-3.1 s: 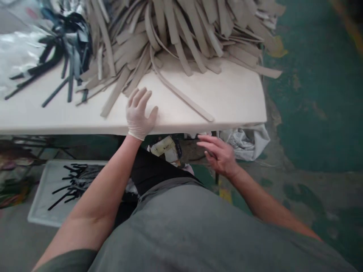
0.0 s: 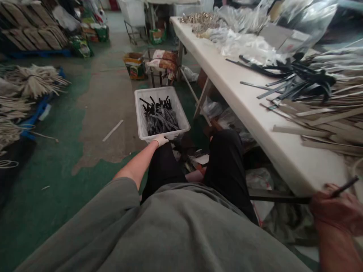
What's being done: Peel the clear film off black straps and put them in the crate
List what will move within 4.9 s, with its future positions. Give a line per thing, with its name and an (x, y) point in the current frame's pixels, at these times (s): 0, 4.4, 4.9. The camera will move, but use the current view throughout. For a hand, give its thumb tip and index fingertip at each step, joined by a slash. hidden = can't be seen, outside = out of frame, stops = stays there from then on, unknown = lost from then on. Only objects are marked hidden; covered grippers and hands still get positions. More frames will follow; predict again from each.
left hand: (169, 140)/(168, 138) (141, 157)/(142, 150) (180, 117)/(176, 114)

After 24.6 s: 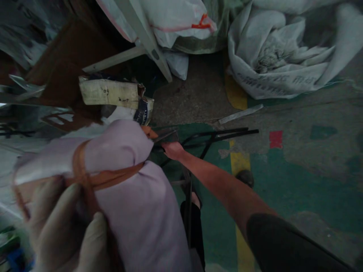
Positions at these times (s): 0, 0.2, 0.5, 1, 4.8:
long black strap: (218, 137) (238, 149) hidden hidden hidden
thin black strap: (190, 144) (192, 224) hidden hidden hidden
right hand: (164, 152)/(164, 148) (203, 167)/(205, 175) unknown

